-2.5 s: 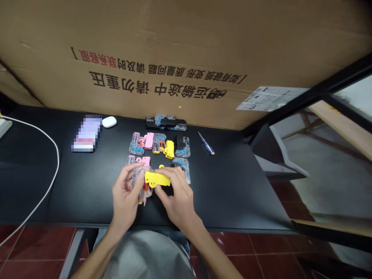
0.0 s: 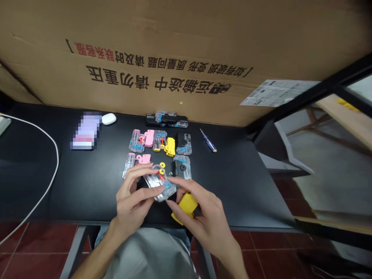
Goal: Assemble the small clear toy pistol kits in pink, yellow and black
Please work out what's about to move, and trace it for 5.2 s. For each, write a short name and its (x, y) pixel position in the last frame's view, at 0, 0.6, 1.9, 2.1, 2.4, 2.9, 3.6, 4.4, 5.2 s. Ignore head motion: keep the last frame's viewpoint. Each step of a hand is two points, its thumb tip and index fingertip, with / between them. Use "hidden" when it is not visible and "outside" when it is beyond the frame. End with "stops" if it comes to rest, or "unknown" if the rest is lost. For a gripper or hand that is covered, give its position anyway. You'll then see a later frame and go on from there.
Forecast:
clear pistol body with yellow tip: (161, 186) (165, 190) (159, 170) stops
yellow pistol grip: (185, 207) (185, 205) (172, 185) (170, 183) (169, 181) (173, 180) (188, 186) (176, 192) (181, 201)
left hand: (155, 185)/(164, 191) (157, 190)/(169, 198) (140, 173)/(138, 161) (141, 173)/(137, 161) (143, 174)/(138, 161) (145, 172)/(143, 161) (157, 176)/(160, 167) stops
right hand: (169, 199)/(167, 180) (166, 205)/(163, 182) (161, 183)/(163, 169) (161, 181)/(162, 169) (160, 182)/(162, 168) (160, 182)/(163, 165) (181, 165)/(172, 167) (173, 163)/(167, 161) (176, 170)/(166, 174)

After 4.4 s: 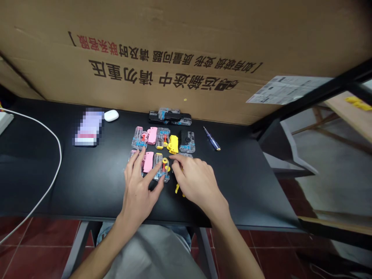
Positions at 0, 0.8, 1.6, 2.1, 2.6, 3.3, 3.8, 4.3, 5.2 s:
yellow pistol grip: (180, 190) (185, 199) (176, 169) (175, 175) (178, 165) (175, 164) stops
clear and black toy pistol: (185, 157) (185, 157) (185, 157) (185, 157) (185, 157) (185, 157) (185, 157) (185, 157) (191, 168)
left hand: (159, 174)/(162, 164) (159, 174)/(163, 164) (168, 183)/(164, 158) (168, 187)/(170, 167) (166, 180)/(164, 162) (159, 175)/(164, 161) stops
right hand: (177, 161)/(170, 159) (180, 168)/(169, 172) (176, 169)/(182, 153) (171, 184)/(175, 155) (176, 175)/(176, 152) (172, 169)/(172, 152) (176, 170)/(173, 157) (177, 170)/(168, 163) (186, 176)/(189, 155)

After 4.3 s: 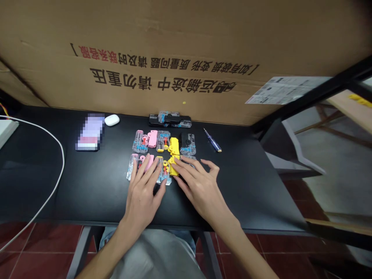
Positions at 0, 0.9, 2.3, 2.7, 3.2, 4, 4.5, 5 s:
clear and black toy pistol: (188, 161) (189, 170) stops
left hand: (162, 179)/(168, 163) (163, 179)/(165, 162) (160, 178)/(162, 161) (159, 177)/(161, 161) (158, 178)/(161, 161) (157, 178)/(161, 164) stops
right hand: (177, 173)/(169, 166) (187, 179)/(190, 158) (186, 184)/(188, 169) (186, 183)/(189, 170) (188, 183)/(193, 169) (193, 182)/(199, 167) (196, 183)/(199, 169) (188, 182)/(192, 165)

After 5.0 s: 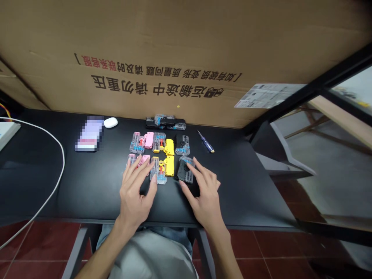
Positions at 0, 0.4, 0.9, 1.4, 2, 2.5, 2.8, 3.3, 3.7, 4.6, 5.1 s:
clear and black toy pistol: (185, 170) (186, 174) (188, 174) (191, 178) (176, 190) (170, 188) (183, 193) (157, 213) (163, 184) (148, 173) (149, 173)
left hand: (153, 176)/(156, 163) (153, 177)/(157, 163) (153, 176)/(157, 163) (155, 180)/(165, 165) (157, 194)/(171, 185) (161, 196)/(162, 185) (154, 186)/(157, 173) (158, 178)/(166, 172) (169, 181)/(173, 173) (154, 178)/(152, 174) (155, 178)/(152, 174)
right hand: (182, 180)/(185, 163) (180, 182)/(185, 172) (181, 181)/(188, 180) (180, 185)/(193, 164) (179, 196)/(170, 174) (191, 168)/(170, 172) (203, 169)/(181, 175) (174, 163)/(162, 171) (181, 148)/(171, 150) (156, 183)/(155, 179) (158, 181)/(159, 179)

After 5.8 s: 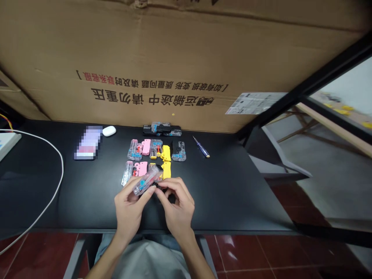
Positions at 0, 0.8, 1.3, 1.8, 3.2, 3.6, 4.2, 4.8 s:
clear and black toy pistol: (148, 181) (146, 179) (147, 178) (148, 180) (141, 194) (156, 202) (159, 206) (159, 170)
small black round cap: hidden (163, 187) (179, 171) stops
left hand: (155, 185)/(153, 178) (153, 183)/(150, 178) (153, 183)/(150, 178) (154, 183)/(152, 179) (142, 191)/(139, 191) (155, 205)/(151, 196) (168, 217)/(159, 199) (162, 177)/(159, 162)
right hand: (158, 187)/(158, 186) (165, 185)/(168, 187) (181, 170)/(181, 171) (179, 170)/(179, 171) (193, 171)/(193, 180) (189, 171)/(191, 177) (198, 170)/(194, 179) (168, 167)/(159, 167)

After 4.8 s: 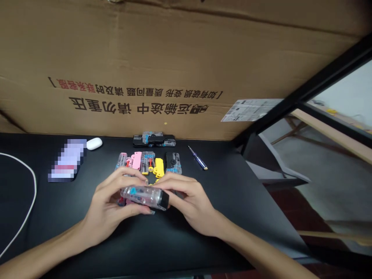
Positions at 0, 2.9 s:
clear and black toy pistol: (145, 198) (161, 241)
right hand: (157, 193)/(146, 194) (161, 223)/(154, 227)

